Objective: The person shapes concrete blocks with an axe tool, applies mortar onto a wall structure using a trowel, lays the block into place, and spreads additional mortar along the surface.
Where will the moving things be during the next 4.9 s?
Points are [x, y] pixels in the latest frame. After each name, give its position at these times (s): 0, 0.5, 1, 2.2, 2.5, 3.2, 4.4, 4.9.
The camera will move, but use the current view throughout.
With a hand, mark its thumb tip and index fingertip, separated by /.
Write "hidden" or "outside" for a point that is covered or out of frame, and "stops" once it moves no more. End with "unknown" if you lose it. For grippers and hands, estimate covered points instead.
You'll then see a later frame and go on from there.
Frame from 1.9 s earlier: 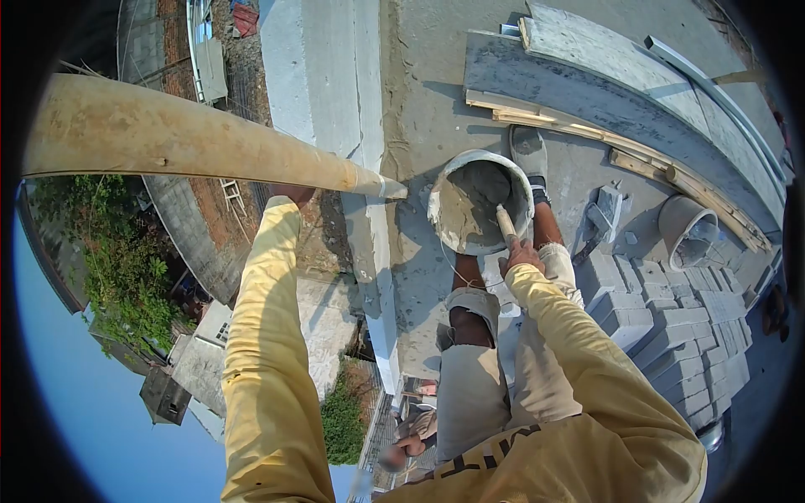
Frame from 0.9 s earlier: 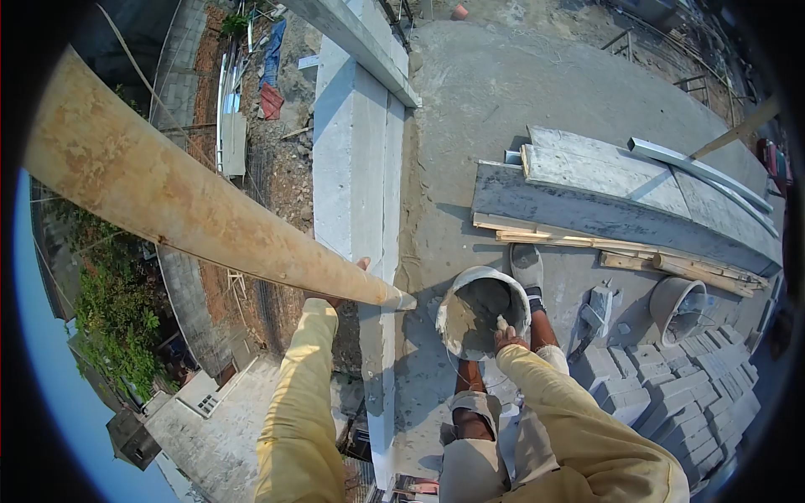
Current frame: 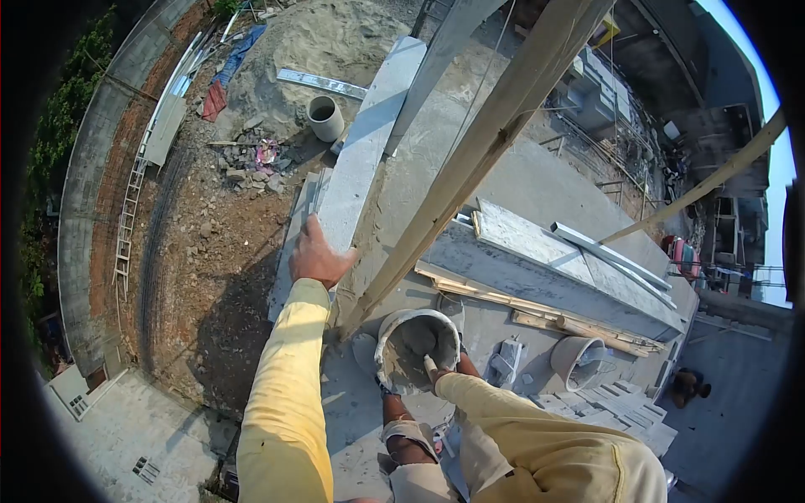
mortar trowel with wooden handle: [425, 355] [422, 355] [425, 354] [430, 377] [445, 350] [366, 289] [414, 171] [460, 305]
left hand: [347, 250]/[311, 217] [346, 250]/[309, 214] [352, 251]/[312, 217] [370, 201]/[337, 168] stops
right hand: [432, 362]/[442, 348] [437, 365]/[441, 351] [432, 370]/[436, 362] [444, 411]/[435, 403] [463, 387]/[449, 368] [363, 305]/[359, 303] [411, 196]/[404, 188] [469, 354]/[468, 330]

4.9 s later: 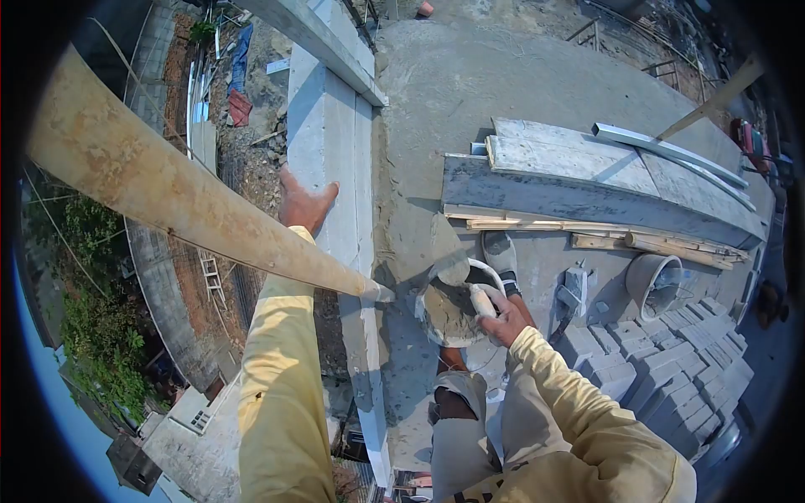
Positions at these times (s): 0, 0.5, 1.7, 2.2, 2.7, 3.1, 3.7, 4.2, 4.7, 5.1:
mortar trowel with wooden handle: [459, 267] [484, 329] hidden hidden [517, 377] stops
left hand: [334, 186]/[285, 168] [316, 310]/[282, 297] [611, 486]/[608, 466] [462, 502]/[455, 488] outside/[456, 489] [449, 468]/[444, 459] [464, 501]/[454, 485] [460, 489]/[453, 478] [457, 490]/[450, 476] [463, 492]/[459, 480]
right hand: [478, 320]/[481, 289] [499, 361]/[502, 350] [665, 501]/[650, 449] [625, 374]/[629, 356] [618, 383]/[611, 370] [628, 381]/[626, 374] [625, 374]/[622, 359] [623, 380]/[618, 377] [622, 377]/[621, 364] [624, 378]/[620, 375]

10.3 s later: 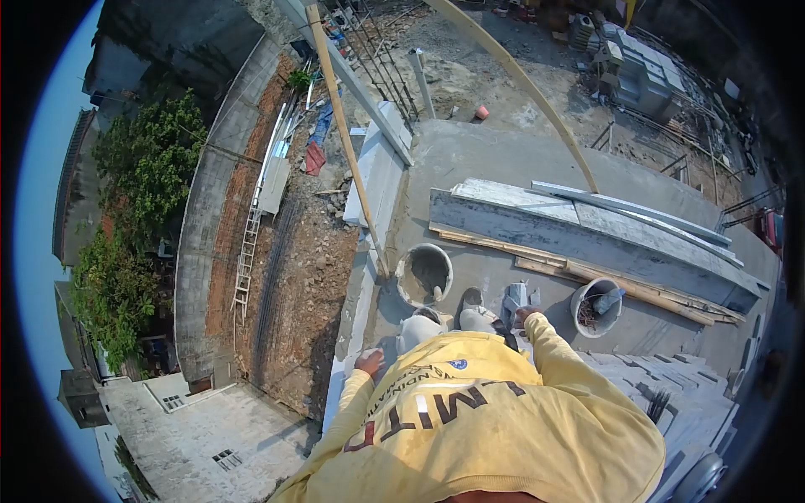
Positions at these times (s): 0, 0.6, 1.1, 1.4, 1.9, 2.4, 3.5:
left hand: [380, 349]/[379, 350] [380, 350]/[379, 350] [380, 349]/[380, 350] [388, 353]/[388, 355] [401, 359]/[402, 357] [397, 356]/[394, 363] [399, 366]/[392, 362]

